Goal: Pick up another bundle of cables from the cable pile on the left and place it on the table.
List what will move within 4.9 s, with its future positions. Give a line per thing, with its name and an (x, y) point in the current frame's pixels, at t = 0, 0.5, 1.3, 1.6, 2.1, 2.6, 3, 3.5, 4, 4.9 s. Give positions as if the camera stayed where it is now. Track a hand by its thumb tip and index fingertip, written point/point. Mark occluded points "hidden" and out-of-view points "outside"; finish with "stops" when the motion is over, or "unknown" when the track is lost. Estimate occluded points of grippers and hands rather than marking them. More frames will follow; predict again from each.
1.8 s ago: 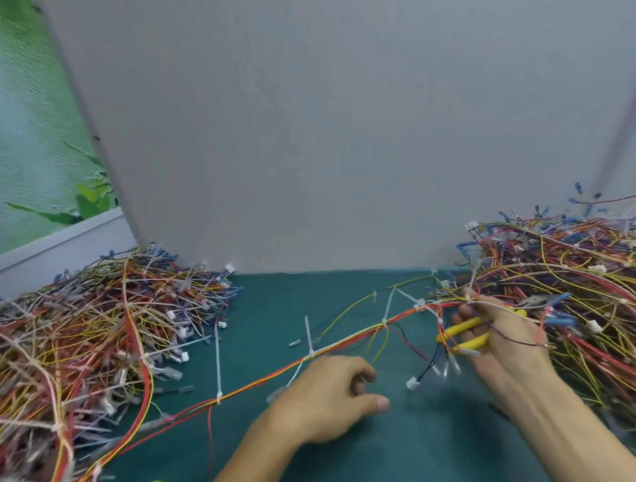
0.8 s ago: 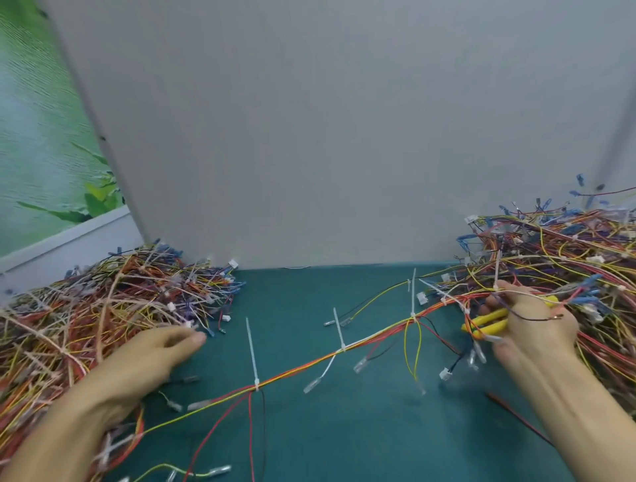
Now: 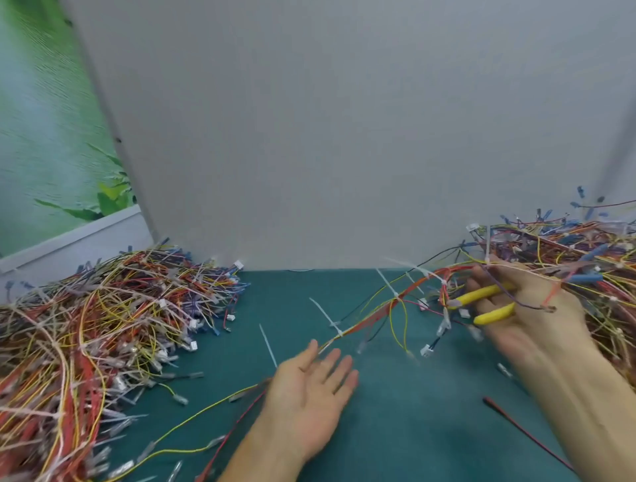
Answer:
red and yellow cable bundle: (396, 299) (345, 316) (345, 374) (325, 380) (314, 392) (315, 392) (315, 392) (316, 393) (322, 405) (357, 393)
yellow-handled cutting pliers: (494, 301) (422, 365) (478, 334) (563, 318) (489, 326) (447, 310) (517, 301) (499, 293) (423, 383) (419, 309)
large heap of cables with blue connectors: (580, 273) (580, 273) (580, 273) (580, 273) (580, 273) (580, 273) (582, 283) (553, 272) (589, 307) (589, 307)
left hand: (325, 345)/(340, 351) (239, 277)/(253, 269) (266, 328)/(278, 326) (251, 342)/(272, 330) (248, 341)/(266, 336) (250, 339)/(265, 333) (249, 340)/(267, 336) (254, 336)/(263, 338) (270, 340)/(274, 349) (271, 353)/(263, 361)
right hand: (484, 260)/(485, 260) (409, 337)/(413, 332) (488, 346)/(478, 336) (550, 331)/(563, 335) (492, 335)/(497, 335) (435, 326)/(416, 273) (498, 306)/(496, 251) (468, 293)/(465, 272) (429, 398)/(426, 389) (421, 312)/(422, 310)

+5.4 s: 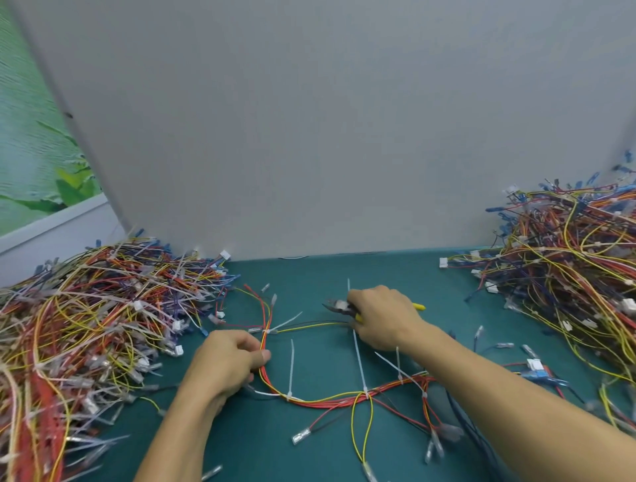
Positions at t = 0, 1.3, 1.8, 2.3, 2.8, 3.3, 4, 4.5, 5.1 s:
red and yellow cable bundle: (367, 395) (360, 410) (347, 411) (348, 410) (346, 409) (346, 408) (346, 408) (401, 389) (409, 391)
yellow-handled cutting pliers: (358, 314) (481, 364) (469, 356) (480, 338) (473, 347) (487, 346) (493, 371) (482, 378) (487, 376)
left hand: (269, 354)/(262, 358) (278, 370)/(289, 364) (278, 357)/(283, 354) (276, 356)/(276, 350) (269, 362)/(261, 360) (278, 311)/(277, 305) (435, 362)/(436, 341) (434, 362)/(436, 365) (438, 357)/(438, 368)
right hand: (350, 313)/(355, 308) (473, 386)/(480, 374) (446, 372)/(459, 369) (455, 351)/(459, 325) (484, 374)/(477, 354) (500, 367)/(478, 348) (516, 373)/(492, 359) (508, 386)/(491, 372) (518, 386)/(494, 369)

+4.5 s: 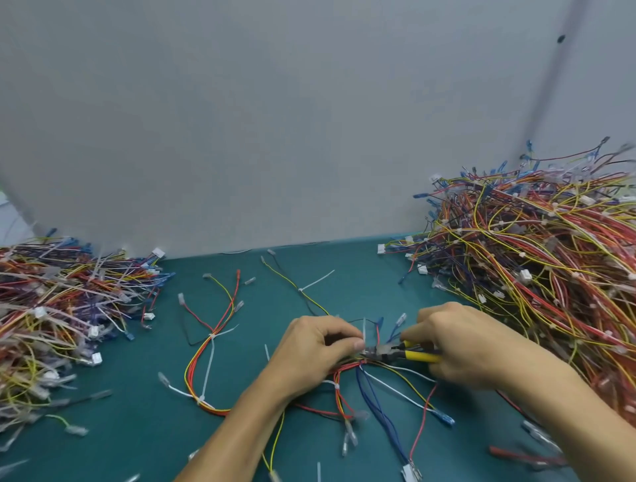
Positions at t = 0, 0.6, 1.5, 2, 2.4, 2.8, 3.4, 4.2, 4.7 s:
red and yellow cable bundle: (333, 373) (339, 373) (283, 402) (283, 402) (302, 397) (305, 400) (285, 401) stops
yellow-handled cutting pliers: (407, 354) (412, 351) (407, 338) (388, 376) (386, 378) (385, 379) (379, 337) (365, 362) (361, 368)
bunch of white zip tie tails: (364, 336) (363, 328) (329, 286) (318, 330) (308, 368) (318, 357) (274, 326) (289, 341) (298, 344)
left hand: (363, 343)/(365, 346) (367, 338)/(367, 348) (333, 298)/(336, 304) (262, 351)/(271, 334) (330, 378)/(336, 372) (336, 370)/(339, 370) (274, 316)/(278, 327) (310, 347)/(307, 354) (310, 358)/(310, 369)
right hand: (429, 358)/(415, 347) (437, 357)/(419, 344) (418, 347)/(423, 347) (406, 376)/(395, 370) (403, 376)/(400, 375) (398, 373)/(413, 376) (375, 354)/(384, 343) (369, 358)/(376, 353) (376, 361)/(372, 353)

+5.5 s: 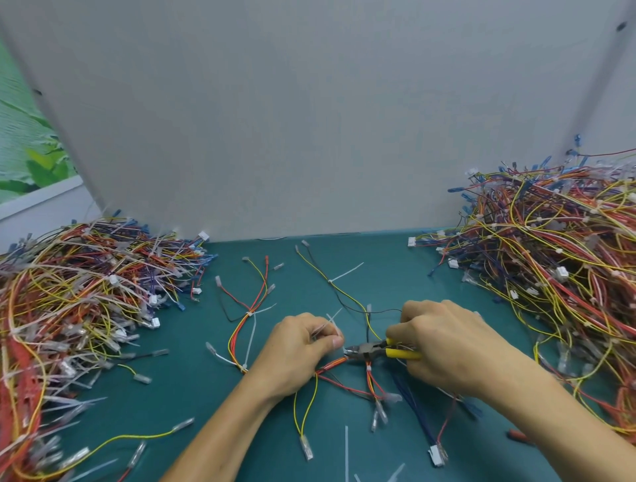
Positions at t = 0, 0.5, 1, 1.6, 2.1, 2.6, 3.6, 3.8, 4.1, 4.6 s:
yellow-handled cutting pliers: (388, 351) (387, 353) (387, 355) (384, 333) (361, 352) (354, 360) (355, 364) (355, 364) (354, 363) (353, 338)
bunch of white zip tie tails: (329, 324) (330, 324) (331, 325) (278, 294) (293, 312) (300, 332) (300, 334) (301, 334) (300, 334) (263, 299)
left hand: (340, 339)/(342, 345) (340, 339)/(342, 347) (342, 338)/(343, 346) (282, 309)/(291, 302) (298, 321)/(295, 342) (311, 345)/(300, 356) (313, 346)/(309, 356) (313, 347)/(309, 357) (313, 346)/(308, 358) (270, 303)/(258, 314)
right hand: (396, 345)/(394, 339) (396, 346)/(394, 345) (401, 349)/(397, 349) (394, 338)/(400, 326) (374, 352)/(380, 343) (380, 368)/(394, 356) (381, 361)/(389, 353) (384, 360)/(388, 352) (376, 358)/(385, 354) (358, 339)/(361, 332)

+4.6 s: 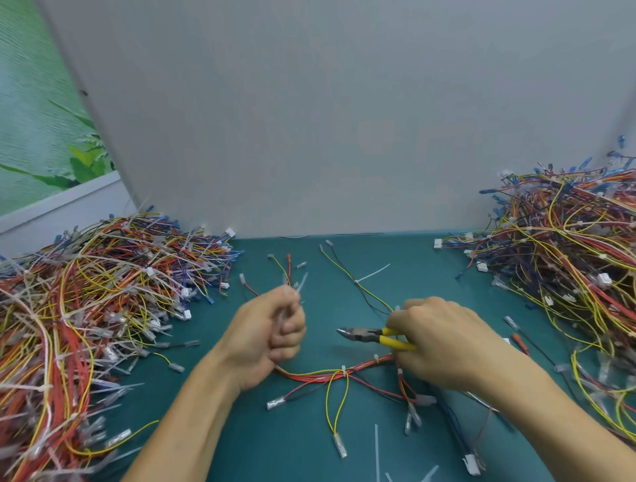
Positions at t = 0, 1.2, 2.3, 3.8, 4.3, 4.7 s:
red and yellow cable bundle: (345, 372) (370, 387) (368, 386) (359, 392) stops
yellow-handled cutting pliers: (382, 337) (366, 367) (357, 371) (355, 379) (349, 366) (347, 383)
bunch of white zip tie tails: (294, 294) (306, 339) (299, 333) (298, 323) (240, 290) (252, 289)
left hand: (301, 299)/(289, 309) (323, 343)/(317, 348) (325, 346)/(321, 346) (320, 341)/(315, 342) (247, 283)/(249, 289) (278, 303)/(280, 294)
right hand: (387, 338)/(389, 331) (374, 364)/(383, 359) (372, 370)/(372, 364) (374, 376)/(381, 375) (352, 361)/(359, 354) (352, 377)/(362, 373)

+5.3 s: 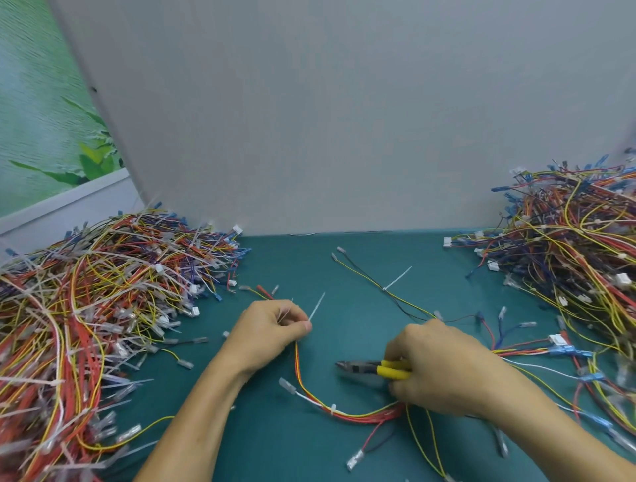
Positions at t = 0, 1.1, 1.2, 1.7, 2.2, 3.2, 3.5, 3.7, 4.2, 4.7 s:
red and yellow cable bundle: (396, 409) (390, 419) (389, 420) (376, 422) (377, 423) (385, 420) (386, 421) (379, 421) (376, 421) (414, 400)
yellow-handled cutting pliers: (380, 369) (334, 353) (333, 353) (328, 353) (328, 354) (330, 350) (330, 348) (329, 351) (328, 352) (390, 289)
bunch of white zip tie tails: (285, 314) (283, 310) (283, 310) (280, 311) (278, 311) (276, 308) (276, 308) (277, 307) (276, 307) (263, 289)
left hand: (308, 325)/(308, 328) (305, 321)/(301, 323) (305, 322)/(300, 325) (305, 321)/(298, 326) (302, 321)/(297, 326) (301, 318)/(295, 324) (301, 319)/(295, 324) (302, 318)/(296, 324) (302, 317)/(297, 324) (287, 290)/(288, 288)
right hand: (391, 374)/(394, 365) (350, 361)/(354, 358) (350, 361)/(354, 358) (342, 360)/(346, 358) (344, 359)/(348, 358) (345, 359)/(352, 358) (346, 355)/(350, 355) (346, 356)/(352, 356) (347, 355)/(347, 355) (402, 297)/(408, 297)

